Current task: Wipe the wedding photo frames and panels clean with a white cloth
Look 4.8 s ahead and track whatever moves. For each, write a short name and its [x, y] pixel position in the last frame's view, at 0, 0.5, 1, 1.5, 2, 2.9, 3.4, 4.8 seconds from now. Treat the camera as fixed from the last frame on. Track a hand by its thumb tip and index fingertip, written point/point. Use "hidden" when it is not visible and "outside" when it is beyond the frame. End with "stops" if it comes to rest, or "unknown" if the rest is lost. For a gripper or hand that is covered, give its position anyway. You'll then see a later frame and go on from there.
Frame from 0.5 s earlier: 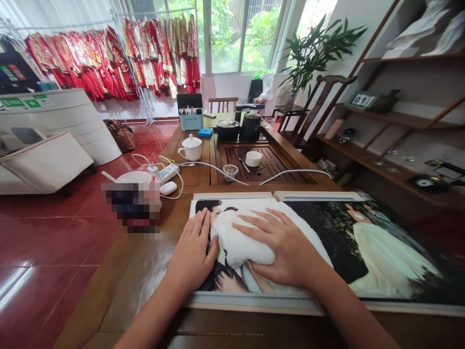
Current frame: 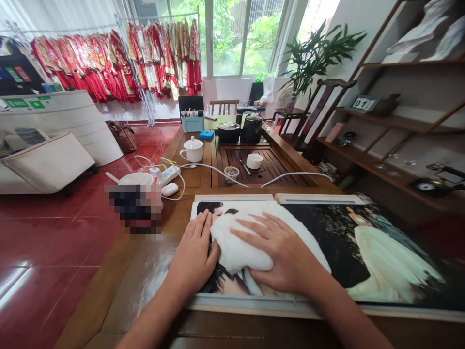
white cloth: [264, 236] [276, 232] [269, 232] [273, 231] stops
right hand: [253, 262]/[233, 229] [255, 250]/[243, 226] stops

